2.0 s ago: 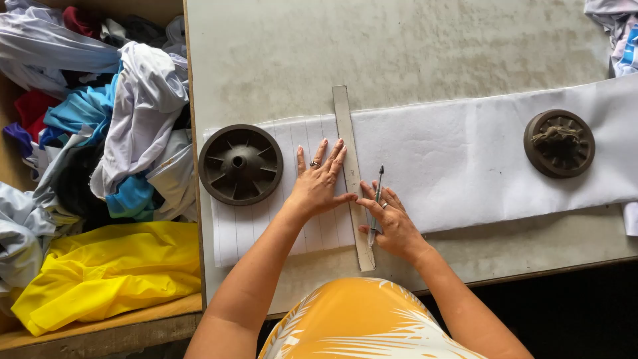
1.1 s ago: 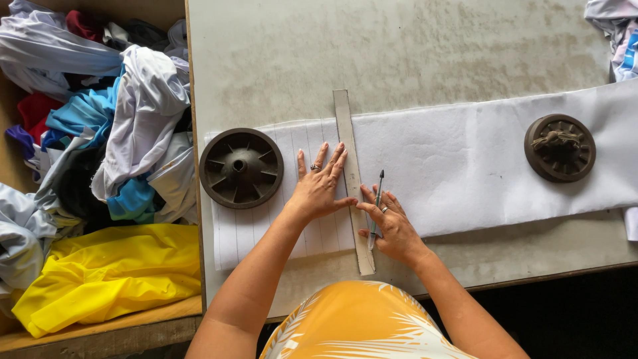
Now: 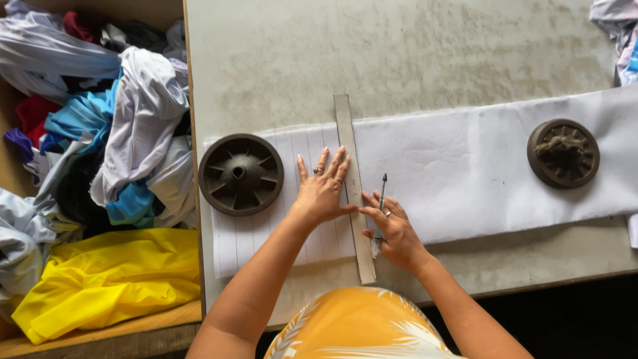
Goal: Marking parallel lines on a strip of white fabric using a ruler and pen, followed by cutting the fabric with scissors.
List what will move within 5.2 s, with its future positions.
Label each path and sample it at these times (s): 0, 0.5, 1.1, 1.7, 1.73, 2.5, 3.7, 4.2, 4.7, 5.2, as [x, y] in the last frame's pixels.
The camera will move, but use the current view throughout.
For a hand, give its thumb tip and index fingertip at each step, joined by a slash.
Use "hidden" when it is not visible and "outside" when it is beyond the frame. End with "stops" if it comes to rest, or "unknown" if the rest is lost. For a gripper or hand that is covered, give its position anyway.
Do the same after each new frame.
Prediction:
long flat ruler: [354, 188] [353, 191] [353, 190] [367, 190] stops
ballpoint pen: [380, 213] [378, 145] [400, 254] [394, 234] stops
left hand: [359, 211]/[348, 159] [359, 213]/[348, 152] [358, 212]/[347, 151] [372, 210]/[364, 150] [374, 210]/[365, 150] [374, 209]/[361, 151] stops
right hand: [359, 233]/[357, 210] [370, 143]/[365, 128] [383, 250]/[382, 253] [380, 251]/[380, 224] [382, 251]/[381, 225] [385, 251]/[379, 227] [379, 255]/[376, 226] stops

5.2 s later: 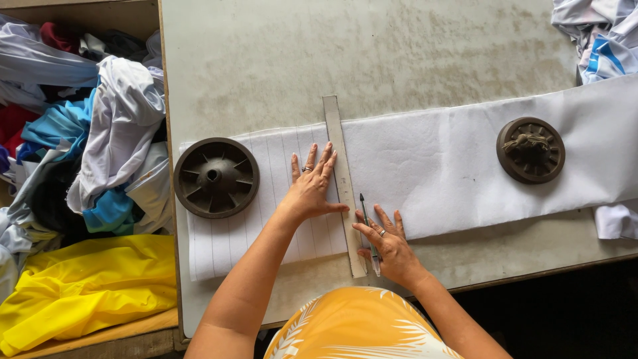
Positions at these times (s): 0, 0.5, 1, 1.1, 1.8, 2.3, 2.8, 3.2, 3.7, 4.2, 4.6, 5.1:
long flat ruler: [344, 186] [344, 186] [344, 187] [345, 188] [345, 187] [344, 187] [344, 184] [344, 188] [361, 183] stops
ballpoint pen: [370, 234] [370, 234] [373, 191] [369, 165] [379, 221] [395, 239] [387, 188] [365, 229] [383, 226] stops
left hand: [349, 213]/[334, 153] [351, 212]/[335, 153] [351, 221]/[339, 155] [350, 222]/[341, 154] [350, 221]/[341, 153] [344, 218]/[346, 180] [354, 241]/[346, 178] [345, 209]/[338, 168] [361, 200]/[351, 156] stops
right hand: [356, 253]/[352, 225] [356, 253]/[351, 225] [362, 200]/[359, 175] [360, 171]/[361, 142] [367, 222]/[360, 204] [384, 234]/[380, 251] [369, 186]/[366, 195] [355, 256]/[351, 219] [374, 246]/[368, 217] [374, 250]/[366, 218] [371, 250]/[366, 218] [366, 252]/[364, 217]

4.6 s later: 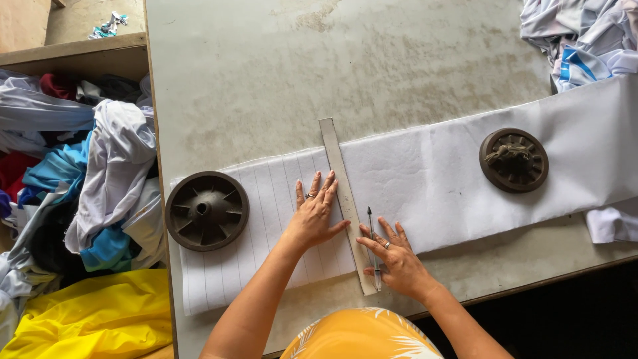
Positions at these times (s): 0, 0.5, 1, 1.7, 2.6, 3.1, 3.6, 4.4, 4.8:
long flat ruler: [348, 206] [347, 204] [347, 203] [347, 206] [347, 203] [346, 202] [347, 205] [363, 201] [360, 199]
ballpoint pen: [374, 248] [374, 247] [374, 247] [374, 248] [403, 245] [371, 212] [368, 178] [391, 245] [387, 242]
left hand: [349, 222]/[336, 179] [350, 224]/[336, 181] [354, 234]/[337, 180] [353, 235]/[337, 179] [357, 250]/[340, 182] [356, 249]/[341, 181] [356, 245]/[339, 181] [364, 223]/[351, 177] [365, 223]/[354, 177]
right hand: [366, 270]/[358, 239] [361, 274]/[356, 239] [362, 273]/[357, 239] [366, 271]/[359, 241] [392, 243]/[385, 251] [361, 209]/[367, 229] [360, 183]/[354, 170] [385, 264]/[374, 237] [375, 272]/[371, 234]

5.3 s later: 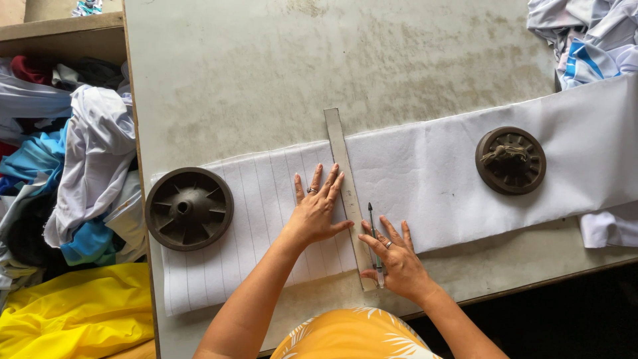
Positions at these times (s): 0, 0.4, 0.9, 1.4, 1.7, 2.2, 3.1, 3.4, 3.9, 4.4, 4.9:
long flat ruler: [350, 199] [350, 197] [350, 197] [350, 199] [351, 197] [349, 196] [347, 199] [351, 197] [365, 197] stops
ballpoint pen: [376, 244] [378, 243] [378, 244] [378, 244] [385, 244] [394, 244] [358, 102] [371, 232] [389, 234] stops
left hand: [354, 224]/[341, 173] [355, 224]/[342, 174] [357, 228]/[342, 174] [357, 234]/[341, 174] [359, 237]/[342, 175] [357, 245]/[342, 176] [355, 244]/[341, 177] [362, 226]/[345, 172] [370, 224]/[357, 170] stops
right hand: [361, 274]/[360, 236] [361, 277]/[360, 235] [362, 277]/[359, 236] [366, 272]/[359, 237] [376, 259]/[366, 233] [384, 239]/[381, 255] [350, 102]/[343, 97] [360, 259]/[358, 223] [378, 256]/[373, 227] [378, 263]/[372, 228] [376, 264]/[373, 227]

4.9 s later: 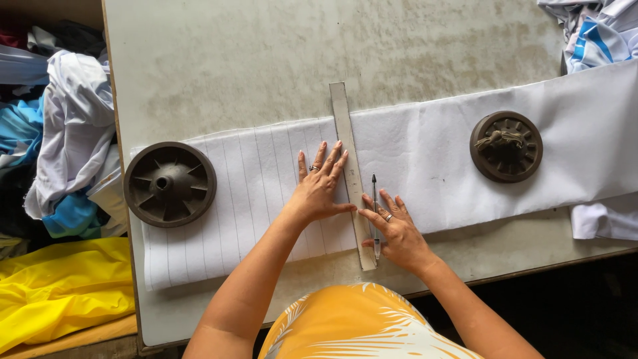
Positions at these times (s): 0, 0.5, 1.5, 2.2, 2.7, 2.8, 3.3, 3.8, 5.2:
ballpoint pen: [376, 217] [375, 217] [376, 218] [376, 219] [375, 218] [375, 218] [406, 221] [392, 220] [386, 209]
left hand: [357, 211]/[346, 153] [357, 211]/[346, 153] [358, 211]/[345, 153] [359, 223]/[345, 154] [361, 224]/[344, 153] [360, 224]/[345, 153] [359, 226]/[344, 153] [359, 229]/[345, 155] [368, 218]/[359, 155]
right hand: [360, 247]/[358, 210] [359, 247]/[357, 210] [358, 246]/[357, 210] [359, 247]/[357, 211] [359, 246]/[357, 211] [359, 247]/[357, 211] [399, 227]/[386, 204] [381, 214]/[387, 231] [367, 238]/[369, 203]

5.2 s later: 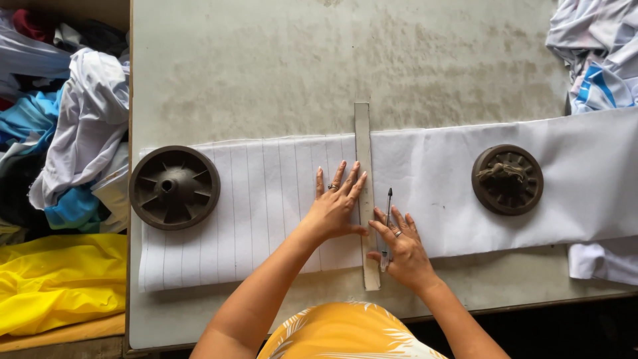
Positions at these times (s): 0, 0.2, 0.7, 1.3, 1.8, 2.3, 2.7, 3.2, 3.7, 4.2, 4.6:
ballpoint pen: [387, 229] [391, 230] [391, 230] [394, 236] [393, 237] [393, 236] [393, 237] [393, 235] [423, 252] [396, 216] [393, 101]
right hand: [365, 257]/[369, 222] [371, 255]/[374, 223] [373, 256]/[373, 224] [375, 267]/[373, 230] [376, 267]/[373, 230] [375, 267]/[373, 230] [375, 266]/[373, 231] [376, 265]/[374, 231] [415, 249]/[409, 251] [388, 209]/[395, 228] [384, 100]/[380, 90]

